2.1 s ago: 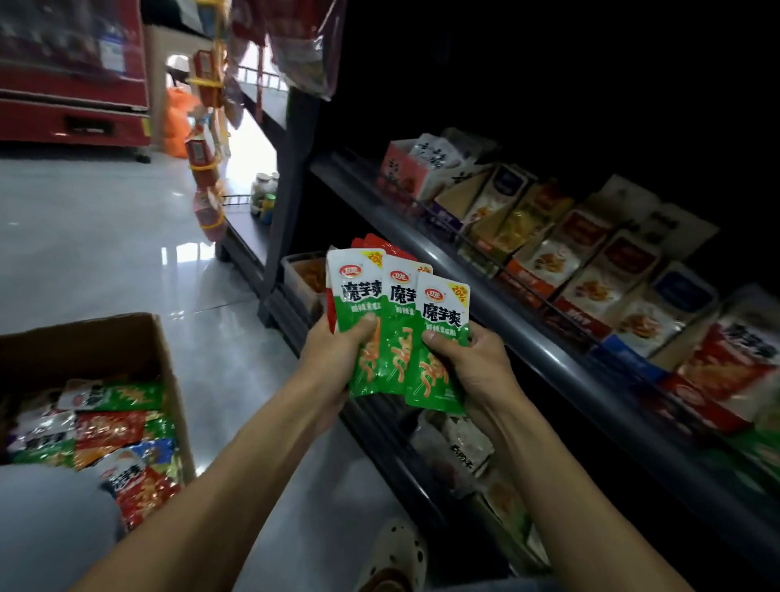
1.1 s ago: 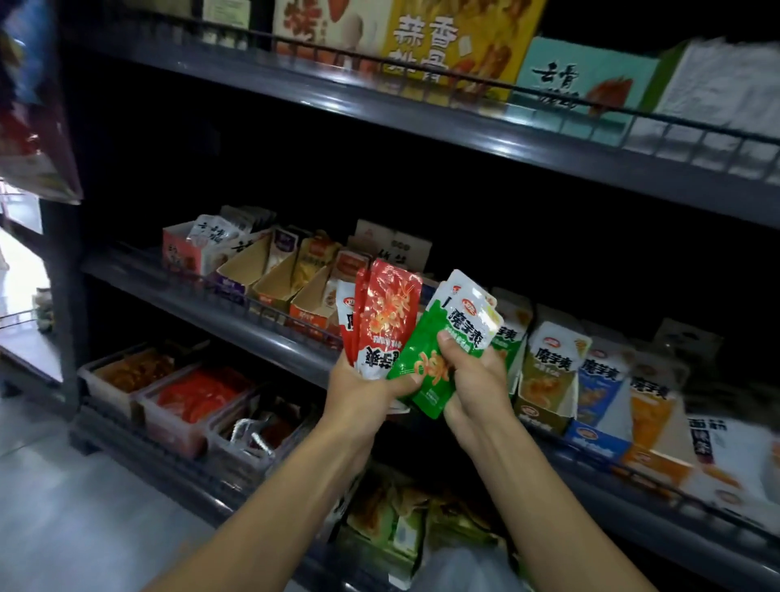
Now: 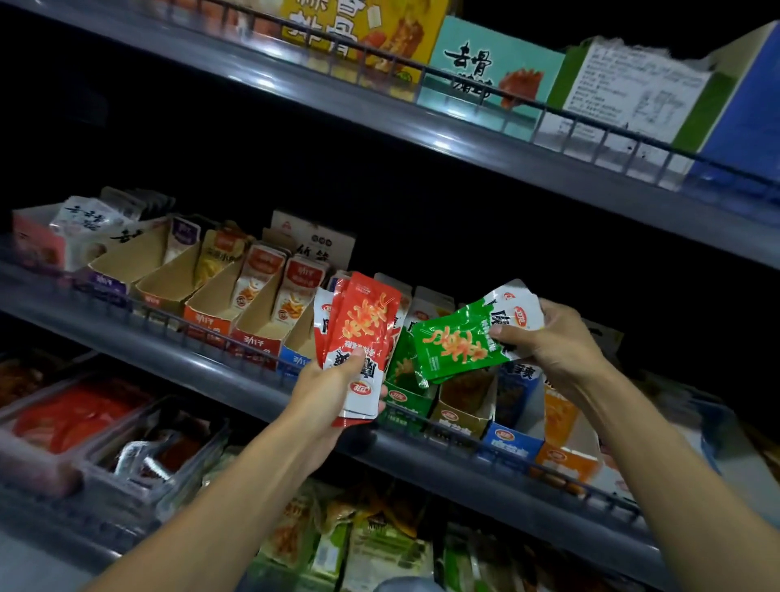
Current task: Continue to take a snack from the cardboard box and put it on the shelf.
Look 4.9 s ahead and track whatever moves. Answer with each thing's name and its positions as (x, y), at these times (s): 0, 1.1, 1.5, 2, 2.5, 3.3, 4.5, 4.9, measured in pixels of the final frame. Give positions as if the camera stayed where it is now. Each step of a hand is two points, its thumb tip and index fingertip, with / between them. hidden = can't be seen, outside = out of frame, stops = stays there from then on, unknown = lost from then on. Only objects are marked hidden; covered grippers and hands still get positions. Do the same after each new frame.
green snack packets: (475, 334) (422, 351) (416, 354) (399, 356) stops
red snack packets: (360, 342) (318, 347) (335, 357) (342, 366) (333, 393) (347, 404) (396, 317) (368, 329)
left hand: (365, 352)/(363, 358) (329, 356)/(335, 361) (345, 372)/(339, 363) (353, 376)/(351, 368) (332, 366)/(329, 365) (366, 424)/(372, 406) (361, 371)/(350, 342) (356, 384)/(345, 358)
right hand: (489, 334)/(498, 315) (423, 333)/(438, 302) (413, 310)/(430, 292) (351, 357)/(360, 352) (346, 410)/(350, 394) (361, 372)/(369, 331) (408, 300)/(421, 275) (371, 320)/(378, 290)

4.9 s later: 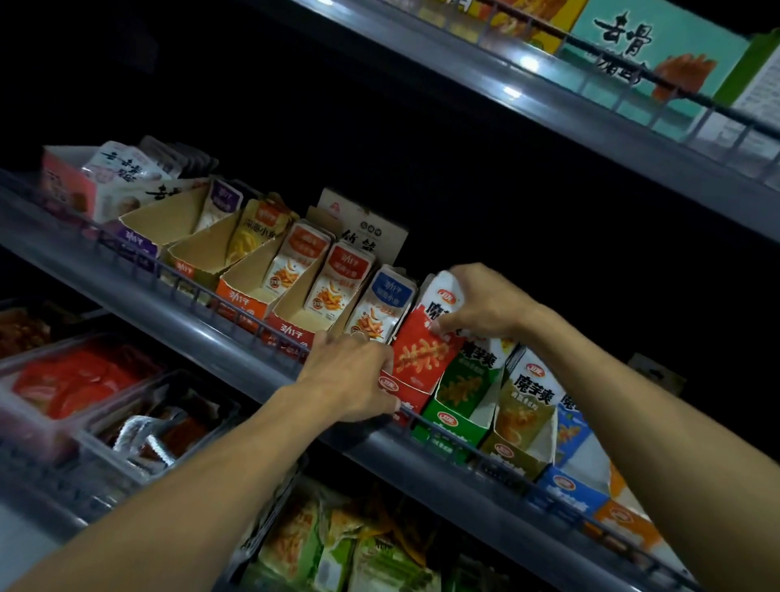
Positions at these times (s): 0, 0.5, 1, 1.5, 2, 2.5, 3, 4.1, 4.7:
left hand: (404, 398)/(391, 366) (403, 391)/(394, 355) (401, 370)/(386, 343) (172, 442)/(145, 415) outside unknown
right hand: (426, 327)/(437, 294) (419, 336)/(432, 291) (407, 312)/(430, 272) (185, 335)/(213, 311) outside outside outside outside outside

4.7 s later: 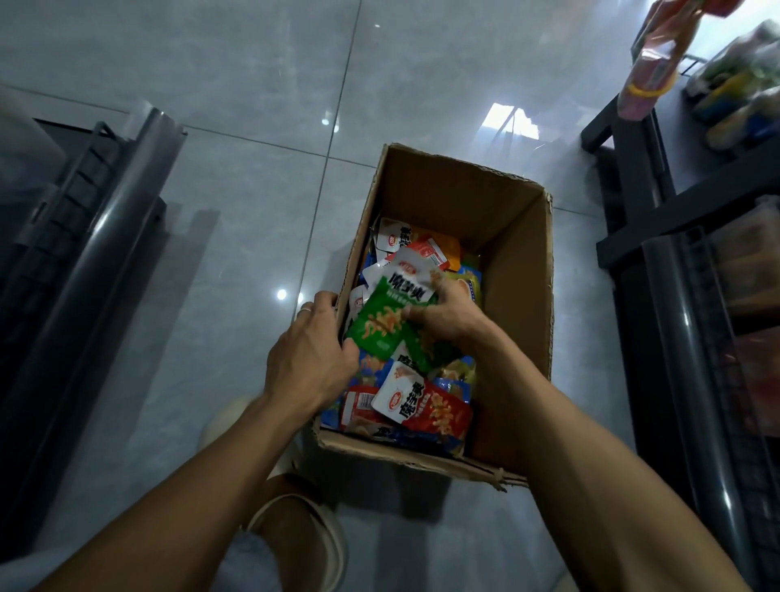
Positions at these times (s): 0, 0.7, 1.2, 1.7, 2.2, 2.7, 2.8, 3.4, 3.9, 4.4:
green snack packets: (392, 311) (570, 299) outside hidden hidden hidden hidden hidden hidden hidden
red snack packet: hidden (551, 206) outside hidden hidden hidden hidden hidden hidden hidden
blue snack packet: hidden (478, 387) outside hidden hidden hidden hidden hidden hidden hidden
left hand: (350, 330)/(332, 298) (528, 323)/(528, 331) outside unknown
right hand: (402, 311)/(410, 293) (581, 302)/(576, 268) outside unknown

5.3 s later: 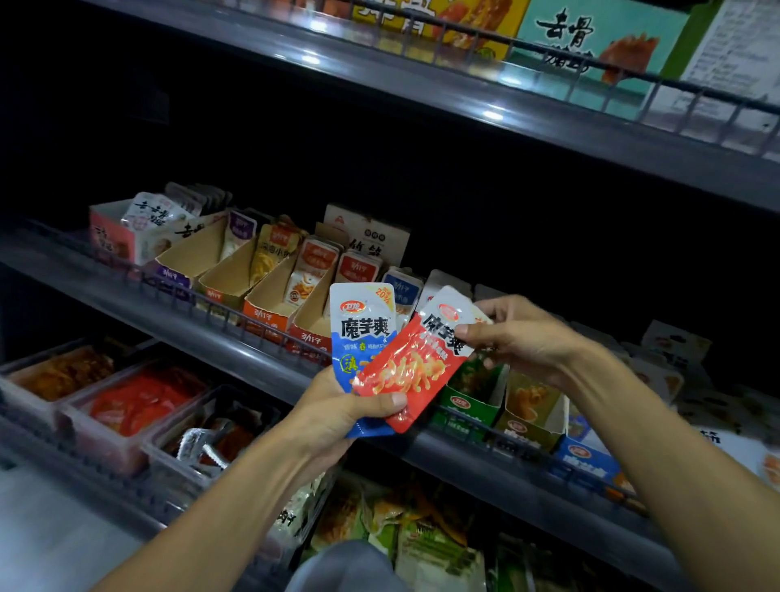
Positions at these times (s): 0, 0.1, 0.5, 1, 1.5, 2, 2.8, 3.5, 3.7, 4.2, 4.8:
red snack packet: (420, 360) (447, 320) (434, 327) (429, 338) (432, 332) (432, 332) (432, 332) (432, 332) (432, 332) hidden hidden
blue snack packet: (361, 348) (354, 366) (359, 371) (359, 382) (437, 393) (628, 392) (618, 412) (610, 405) (623, 409) (619, 416) hidden
left hand: (404, 404)/(399, 372) (393, 391)/(387, 376) (383, 396)/(382, 386) (379, 425)/(375, 406) (435, 452)/(434, 425) (560, 447)/(552, 434) (593, 457)/(577, 432) (595, 447)/(583, 424) (576, 436)/(563, 416) (355, 467)/(339, 450) outside
right hand: (457, 327)/(456, 328) (476, 300)/(479, 304) (448, 300)/(461, 297) (446, 306)/(459, 291) (452, 357)/(457, 356) (653, 365)/(654, 368) (607, 390)/(615, 373) (616, 364)/(638, 350) (597, 352)/(610, 332) (370, 356)/(386, 343) outside

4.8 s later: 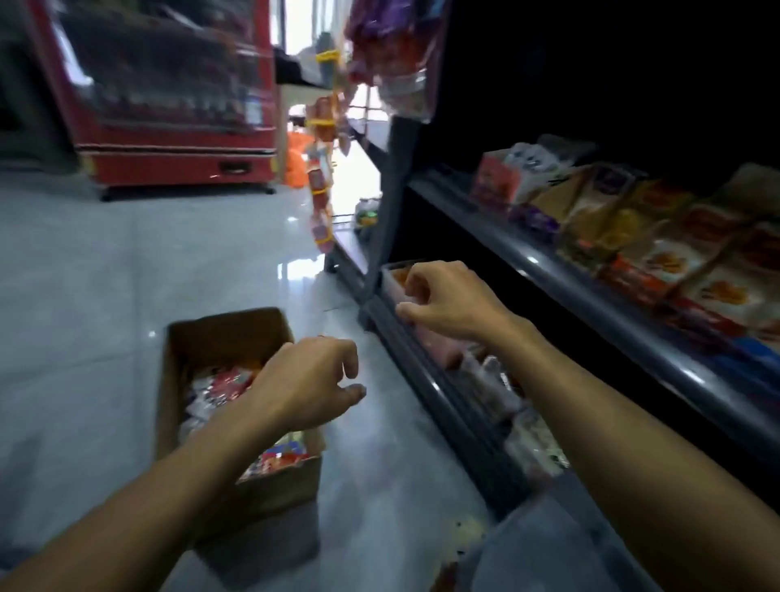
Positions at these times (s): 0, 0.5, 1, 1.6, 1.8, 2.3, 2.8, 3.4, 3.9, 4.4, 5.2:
pair of red snack packets: hidden (262, 479) (262, 479) (262, 479) (262, 479) (262, 479) (258, 481) (247, 429) (267, 387) (344, 363) (558, 321)
bunch of blue, orange and yellow snack packets: hidden hidden (210, 410) (202, 408) (206, 409) (204, 408) (203, 422) (198, 376) (191, 336) (267, 323) (503, 311)
left hand: (365, 383)/(351, 372) (189, 431)/(174, 419) (158, 446)/(152, 420) (149, 443)/(146, 417) (149, 443)/(144, 420) (150, 442)/(145, 420) (151, 442)/(146, 419) (152, 442)/(144, 420) (229, 353)/(215, 353) (310, 328)/(308, 319) (509, 309)/(510, 302)
right hand: (390, 310)/(404, 303) (243, 374)/(251, 366) (216, 393)/(225, 371) (219, 426)/(228, 384) (227, 431)/(232, 395) (228, 428)/(235, 404) (220, 455)/(231, 430) (232, 393)/(237, 384) (255, 344)/(253, 335) (315, 327)/(316, 315) (571, 263)/(573, 264)

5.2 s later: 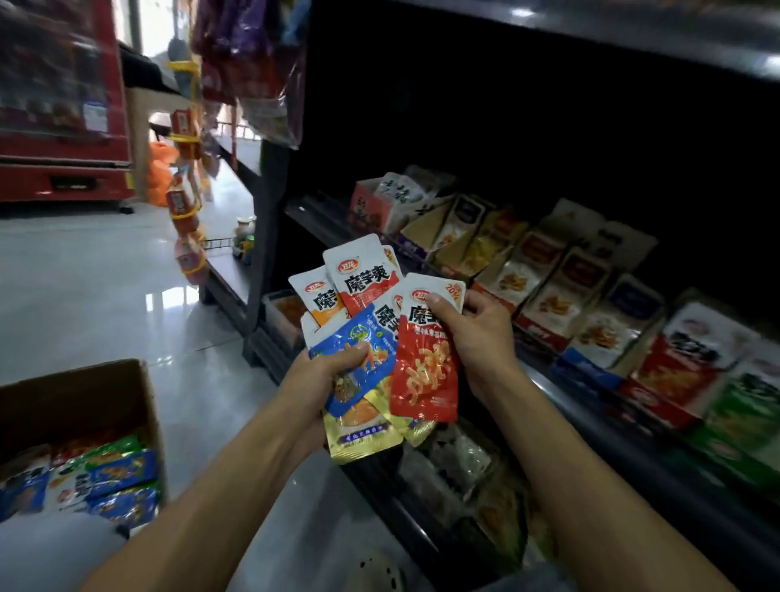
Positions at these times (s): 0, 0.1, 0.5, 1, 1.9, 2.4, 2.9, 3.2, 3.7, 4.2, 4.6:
pair of red snack packets: (427, 350) (466, 353) (544, 372) (557, 403) (526, 353) (539, 370) (610, 394) (645, 372) (715, 372) (726, 356) (681, 362)
bunch of blue, orange and yellow snack packets: (356, 364) (391, 361) (471, 355) (488, 363) (458, 343) (474, 340) (528, 361) (543, 368) (578, 370) (587, 366) (579, 368)
left hand: (374, 349)/(377, 339) (405, 349)/(410, 339) (522, 388)/(501, 352) (523, 401)/(512, 364) (498, 360)/(483, 344) (513, 366)/(498, 339) (569, 393)/(554, 360) (588, 387)/(574, 357) (607, 383)/(591, 355) (608, 374)/(603, 354) (599, 383)/(587, 354)
right hand: (428, 298)/(431, 298) (461, 297)/(466, 295) (558, 301)/(567, 309) (577, 297)/(580, 303) (651, 338)/(615, 318) (705, 350)/(704, 344) (640, 370)/(638, 360) (682, 351)/(695, 347) (758, 386)/(761, 363) (752, 346)/(774, 297) (713, 346)/(736, 327)

